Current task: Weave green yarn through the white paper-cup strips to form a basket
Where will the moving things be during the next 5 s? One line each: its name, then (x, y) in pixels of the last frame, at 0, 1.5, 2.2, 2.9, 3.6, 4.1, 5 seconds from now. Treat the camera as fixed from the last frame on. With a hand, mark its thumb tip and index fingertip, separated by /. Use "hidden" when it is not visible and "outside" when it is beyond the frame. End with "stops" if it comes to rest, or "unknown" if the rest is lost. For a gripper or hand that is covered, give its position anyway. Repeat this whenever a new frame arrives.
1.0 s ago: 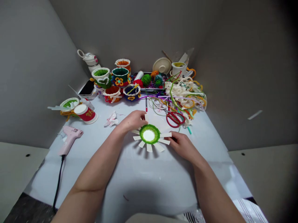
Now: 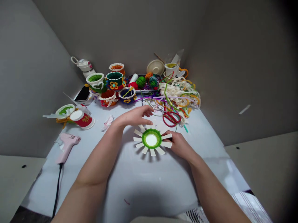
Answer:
white paper-cup basket with cut strips and green weaving: (152, 139) (151, 137) (152, 133) (149, 137) (148, 136) (151, 133) (152, 130)
left hand: (152, 124)/(154, 113) (154, 126)/(151, 127) (150, 123)/(149, 122) (156, 129)/(157, 128) (152, 126)/(150, 126) (152, 123)/(150, 122) (150, 122)/(153, 120)
right hand: (163, 140)/(161, 139) (170, 131)/(171, 133) (168, 135)/(165, 136) (163, 138)/(159, 138) (169, 131)/(169, 133) stops

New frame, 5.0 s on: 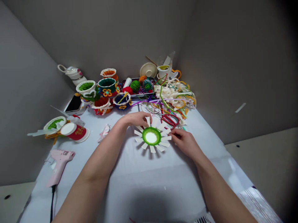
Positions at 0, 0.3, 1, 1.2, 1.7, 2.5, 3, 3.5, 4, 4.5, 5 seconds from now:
white paper-cup basket with cut strips and green weaving: (151, 136) (152, 138) (151, 143) (151, 146) (151, 143) (152, 136) (153, 137) (151, 140) (148, 138) (145, 137) (149, 134)
green yarn strand: (169, 134) hidden hidden hidden hidden (172, 129) (171, 129) (170, 130) (169, 130) (163, 126) hidden
left hand: (148, 127)/(151, 125) (148, 129)/(151, 124) (155, 135)/(160, 131) (155, 138)/(159, 130) (154, 133)/(155, 131) (151, 125)/(152, 123) (154, 127)/(159, 120) (154, 131)/(158, 126) (151, 128)/(154, 125) (147, 127)/(149, 124) (147, 124)/(146, 123)
right hand: (170, 135)/(169, 137) (168, 140)/(164, 141) (167, 140)/(163, 142) (165, 141)/(164, 143) (168, 139)/(165, 140) (174, 131)/(173, 134) (168, 137)/(167, 140) (166, 137)/(165, 140) (172, 132)/(172, 133) (166, 127)/(166, 129) (165, 135)/(163, 137)

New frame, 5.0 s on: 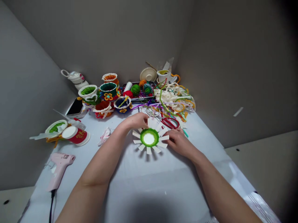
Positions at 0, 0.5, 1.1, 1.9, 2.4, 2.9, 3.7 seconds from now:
white paper-cup basket with cut strips and green weaving: (149, 138) (149, 142) (137, 152) (122, 181) (122, 185) (123, 183) (124, 177)
green yarn strand: hidden hidden (160, 117) (151, 82) (166, 111) (194, 162) (154, 134)
left hand: (147, 128)/(146, 127) (152, 133)/(158, 126) (143, 138)/(144, 134) (130, 168)/(134, 156) (127, 167)/(134, 156) (128, 167)/(134, 155) (129, 165)/(134, 154)
right hand: (165, 138)/(163, 140) (166, 141)/(161, 142) (164, 109)/(163, 112) outside/(149, 17) unknown

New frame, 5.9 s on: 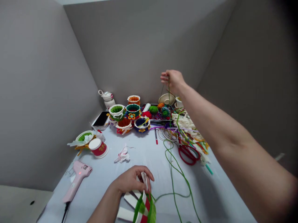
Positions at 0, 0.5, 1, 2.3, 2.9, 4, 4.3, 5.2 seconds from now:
white paper-cup basket with cut strips and green weaving: (140, 208) (140, 212) (145, 211) (159, 192) (159, 189) (158, 189) (163, 188) (159, 187)
green yarn strand: (178, 164) hidden hidden (204, 216) (201, 213) (200, 215) stops
left hand: (147, 194)/(152, 181) (145, 192)/(152, 180) (150, 191)/(155, 175) (157, 175)/(157, 169) (154, 171)/(153, 166) (159, 171)/(157, 170) stops

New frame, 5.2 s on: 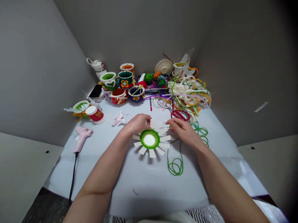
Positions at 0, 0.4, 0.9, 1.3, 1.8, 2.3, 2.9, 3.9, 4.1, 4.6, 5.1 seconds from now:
white paper-cup basket with cut strips and green weaving: (150, 139) (149, 138) (149, 138) (148, 141) (147, 137) (148, 137) (145, 136) (150, 136) (150, 137) (149, 136) (147, 133)
left hand: (151, 128)/(150, 127) (149, 127)/(148, 126) (146, 127)/(145, 127) (151, 131)/(155, 123) (148, 127)/(151, 124) (148, 127)/(150, 125) (144, 126)/(141, 125) (150, 125)/(155, 115) (154, 128)/(160, 122) (151, 126)/(154, 121) (147, 123)/(149, 122)
right hand: (169, 123)/(166, 125) (172, 125)/(170, 127) (163, 131)/(172, 139) (163, 132)/(170, 138) (167, 127)/(166, 131) (169, 129)/(170, 131) (167, 133)/(168, 137) (166, 137)/(161, 138) (167, 137)/(161, 138) (170, 129)/(171, 133) (170, 132)/(169, 136)

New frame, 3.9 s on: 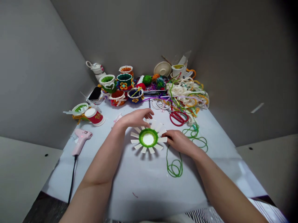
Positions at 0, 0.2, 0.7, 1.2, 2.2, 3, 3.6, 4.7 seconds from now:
left hand: (149, 127)/(153, 117) (153, 130)/(159, 124) (149, 128)/(153, 123) (146, 125)/(148, 123) (150, 132)/(155, 123) (148, 124)/(151, 121) (147, 125)/(149, 122) (150, 128)/(155, 125)
right hand: (165, 138)/(160, 140) (165, 138)/(160, 140) (169, 131)/(169, 134) (168, 133)/(168, 137) (162, 138)/(164, 142) (169, 131)/(168, 134) (171, 131)/(168, 128) (163, 140)/(164, 144)

